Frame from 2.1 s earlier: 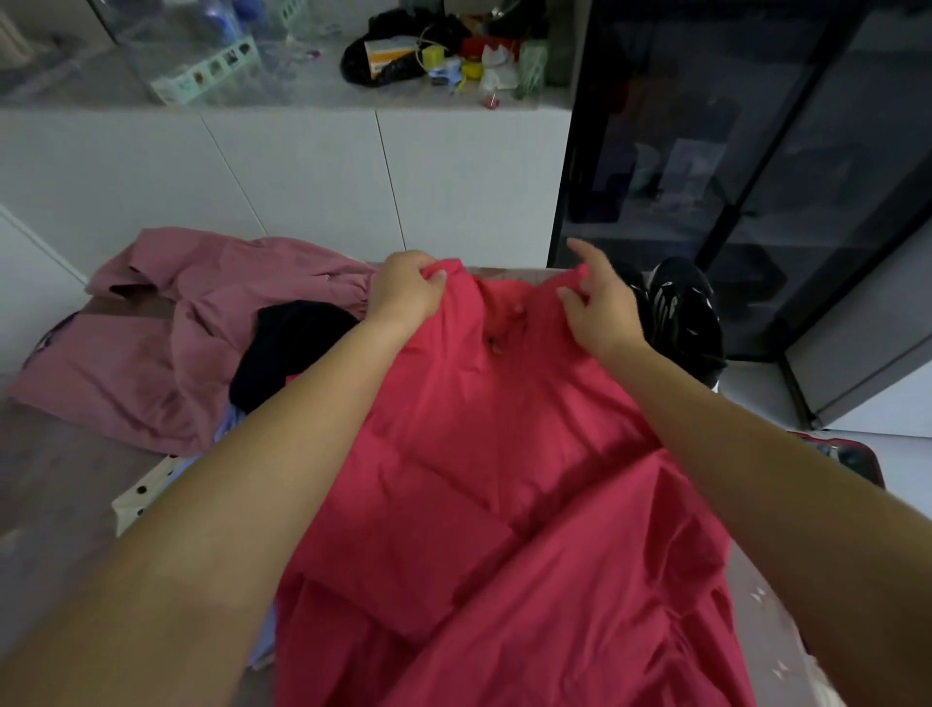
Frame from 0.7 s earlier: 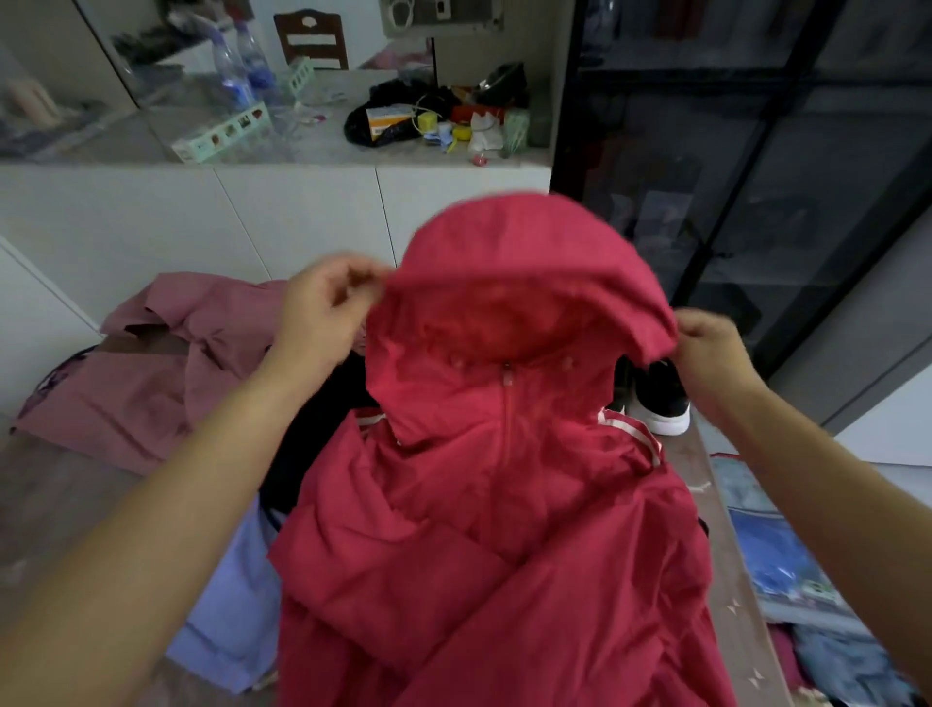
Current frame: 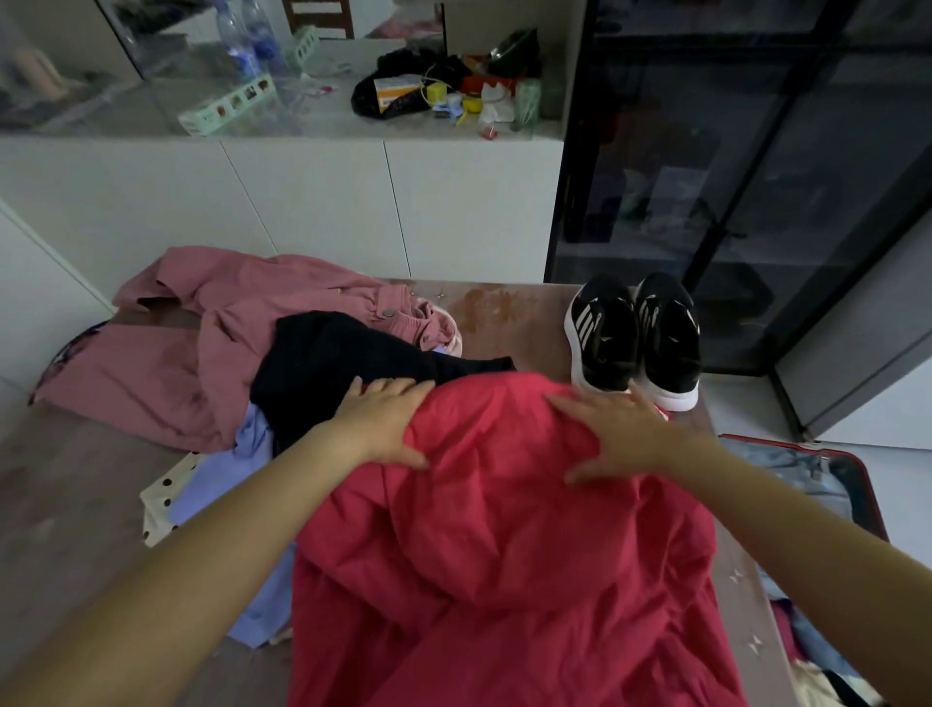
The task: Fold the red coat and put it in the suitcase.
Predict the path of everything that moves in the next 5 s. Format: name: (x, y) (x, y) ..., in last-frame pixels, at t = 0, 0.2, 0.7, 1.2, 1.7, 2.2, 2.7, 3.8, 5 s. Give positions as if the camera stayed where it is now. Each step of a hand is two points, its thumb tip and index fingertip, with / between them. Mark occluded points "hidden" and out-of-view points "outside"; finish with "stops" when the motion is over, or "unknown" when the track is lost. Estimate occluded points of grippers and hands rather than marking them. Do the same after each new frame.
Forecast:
red hooded coat: (507, 547) (509, 555) (506, 558) (507, 641) outside outside outside outside outside
left hand: (432, 459)/(430, 374) (432, 461)/(424, 375) (376, 397)/(360, 387) (351, 419)/(355, 390) outside outside/(479, 633) outside/(396, 617) (306, 669)/(266, 591) outside/(706, 657)
right hand: (560, 481)/(549, 391) (562, 431)/(561, 395) (598, 419)/(611, 401) (681, 454)/(676, 432) outside outside/(524, 638) outside outside/(487, 589) outside/(690, 613)

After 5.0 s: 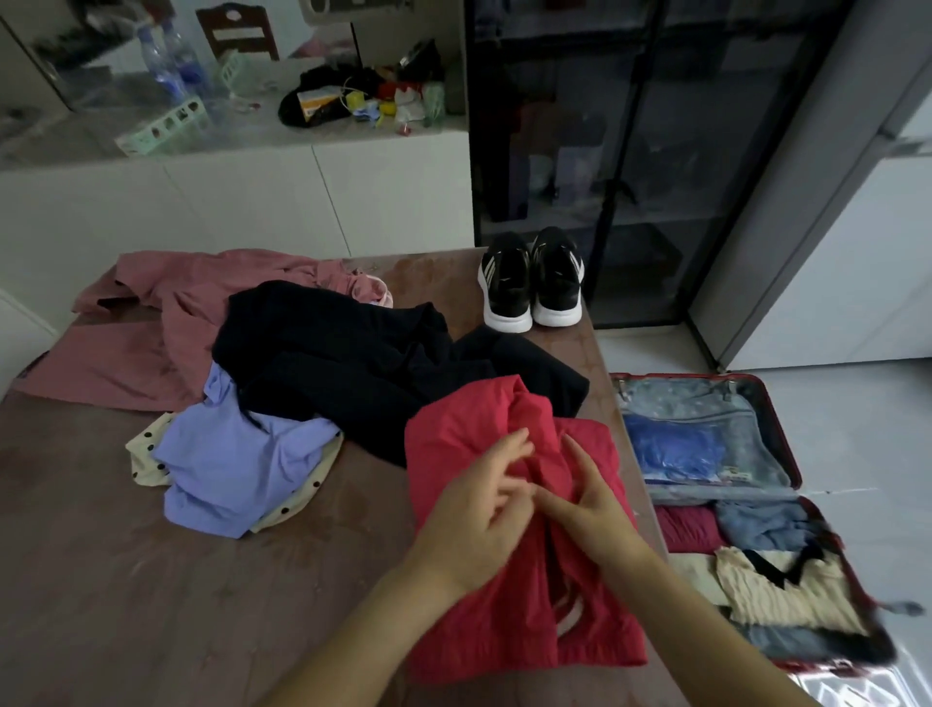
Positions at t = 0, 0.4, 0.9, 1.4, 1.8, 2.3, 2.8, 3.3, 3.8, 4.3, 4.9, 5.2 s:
red hooded coat: (517, 539) (536, 536) (539, 537) (539, 535) (547, 526) (558, 526) (588, 621) (571, 634) (573, 609) (573, 608) (572, 622) (623, 649)
left hand: (532, 484)/(527, 415) (566, 465)/(571, 410) (585, 464)/(583, 419) (582, 467)/(580, 420) (520, 483)/(537, 444) (486, 507)/(516, 456) (455, 630)/(519, 539) (458, 608)/(487, 559) (504, 538)/(518, 498) (522, 556)/(532, 506) (524, 542)/(490, 534) (559, 554)/(533, 540)
right hand: (514, 494)/(553, 433) (591, 500)/(633, 441) (554, 587)/(573, 521) (555, 591)/(577, 528) (464, 621)/(475, 557) (496, 673)/(487, 580) outside outside/(724, 678) (680, 600)/(744, 579) (638, 607)/(687, 578) (649, 635)/(685, 702) (719, 669)/outside

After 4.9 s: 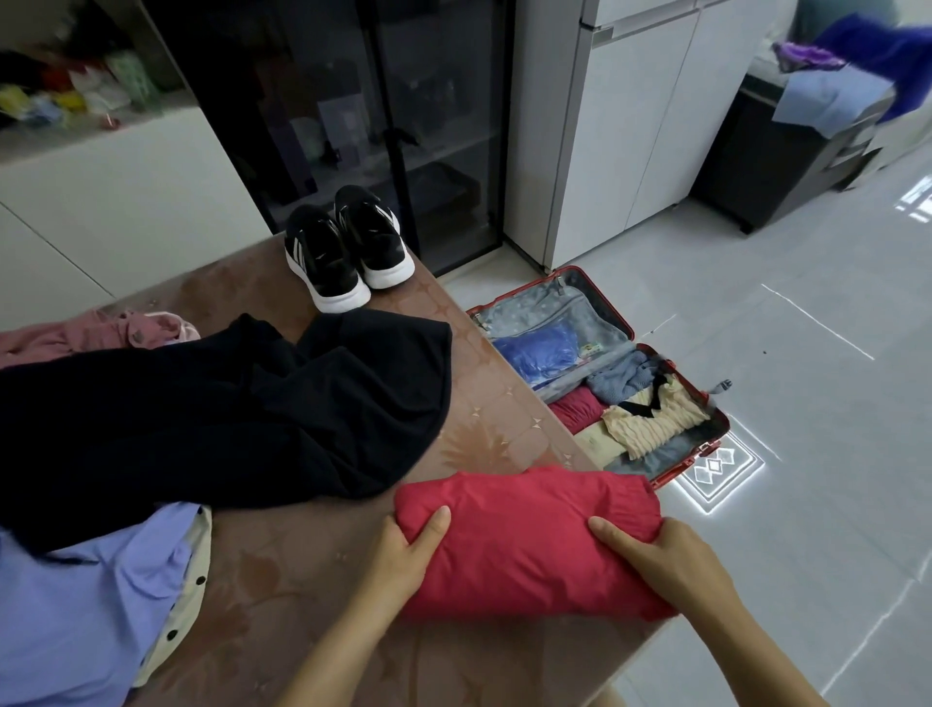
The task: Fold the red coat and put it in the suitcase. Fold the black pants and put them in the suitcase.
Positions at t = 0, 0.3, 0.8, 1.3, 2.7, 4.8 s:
red hooded coat: (527, 544) (575, 538) (765, 404) (706, 424) (623, 473) hidden
left hand: (455, 502)/(422, 513) (491, 493)/(463, 494) (693, 361)/(645, 350) (644, 416)/(627, 420) (622, 491)/(608, 463) (414, 413)/(410, 401)
right hand: (590, 514)/(634, 546) (648, 506)/(667, 536) (831, 358)/(807, 384) (737, 392)/(737, 400) (647, 473)/(623, 458) (513, 424)/(490, 353)

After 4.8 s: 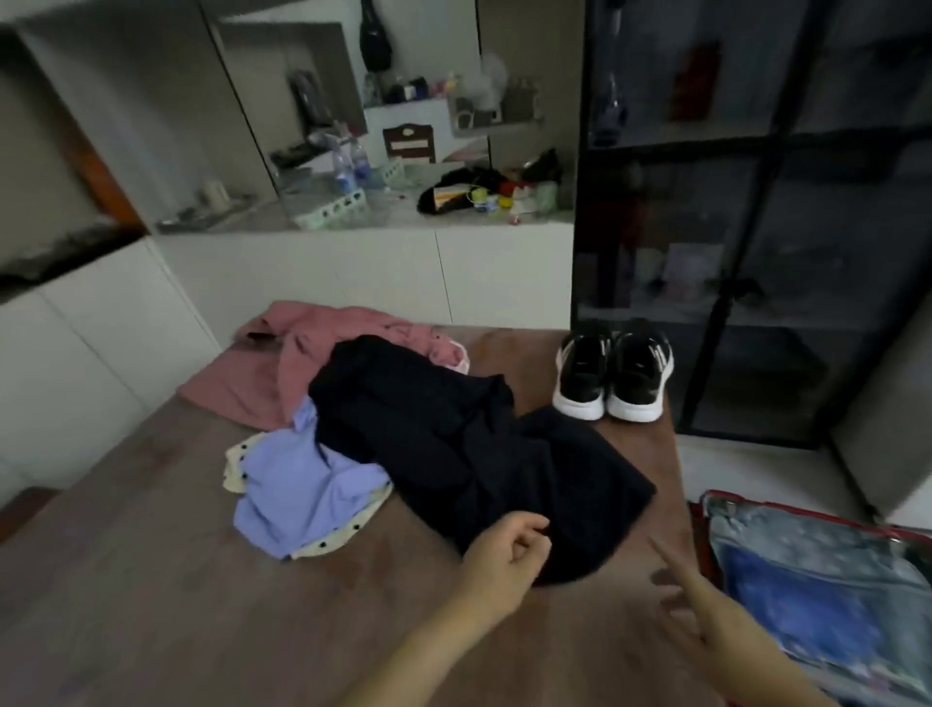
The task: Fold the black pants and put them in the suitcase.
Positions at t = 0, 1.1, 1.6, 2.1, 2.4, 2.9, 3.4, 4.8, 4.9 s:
black pants: (473, 452) (507, 505) (515, 514) (528, 521) (542, 529) (543, 542) (538, 538) (588, 467) (619, 489)
left hand: (548, 538)/(552, 526) (339, 481)/(335, 469) (351, 446)/(338, 438) (314, 428)/(309, 404) (351, 460)/(345, 390) (374, 436)/(379, 393) (370, 391)/(366, 388) (311, 374)/(308, 382) (318, 410)/(328, 437)
right hand: (636, 637)/(658, 545) (441, 678)/(419, 566) (393, 534)/(424, 502) (405, 442)/(395, 438) (461, 414)/(465, 414) (483, 496)/(495, 455) (486, 537)/(499, 531) (826, 507)/(833, 464) outside

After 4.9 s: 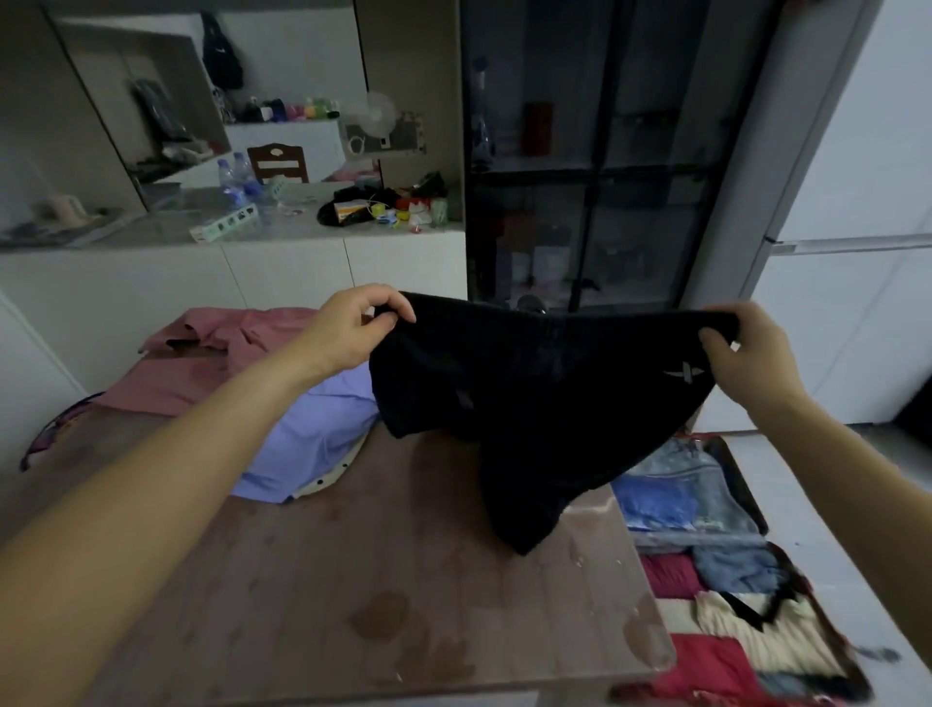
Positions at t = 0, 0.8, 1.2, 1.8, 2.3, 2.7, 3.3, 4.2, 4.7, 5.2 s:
black pants: (539, 401) (705, 547) (764, 620) (725, 647) (658, 586) outside (676, 699) outside outside outside
left hand: (390, 313)/(411, 319) (473, 266)/(523, 248) outside/(833, 262) (764, 355)/(747, 237) (237, 300)/(244, 242) (641, 347)/(686, 313) (581, 411)/(592, 436) (699, 493)/(746, 468) (629, 464)/(620, 510) unknown
right hand: (704, 330)/(703, 311) outside (906, 147)/(886, 166) (737, 304)/(794, 308) outside outside (720, 355)/(722, 368) (765, 451)/(779, 306) outside unknown

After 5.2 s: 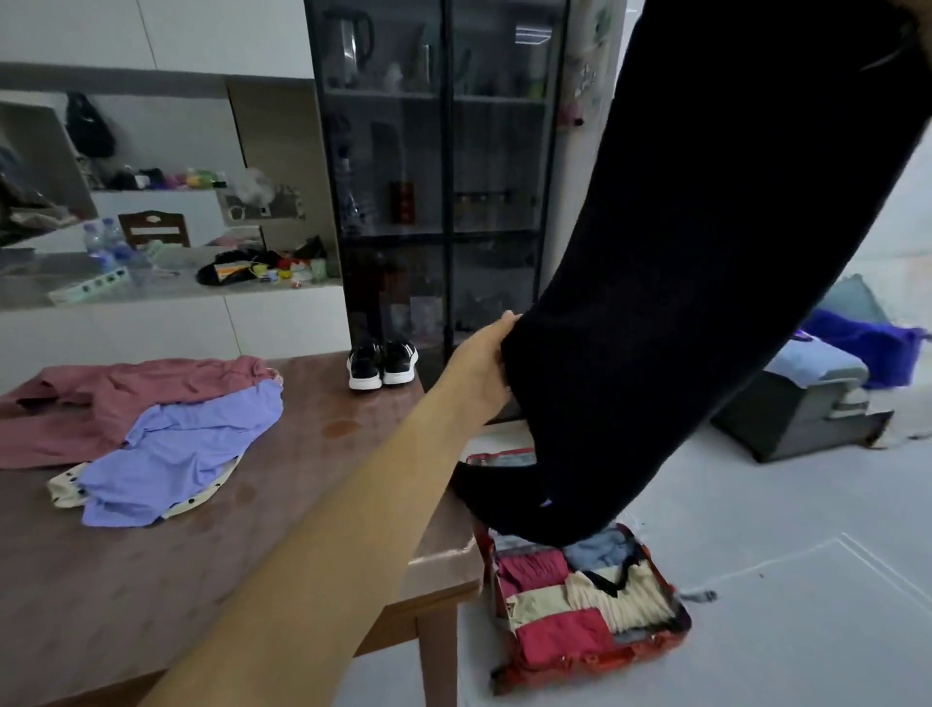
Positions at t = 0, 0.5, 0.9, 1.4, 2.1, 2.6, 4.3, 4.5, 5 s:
black pants: (535, 382) (553, 402) (568, 419) (437, 380) (62, 336) (271, 404) hidden hidden hidden

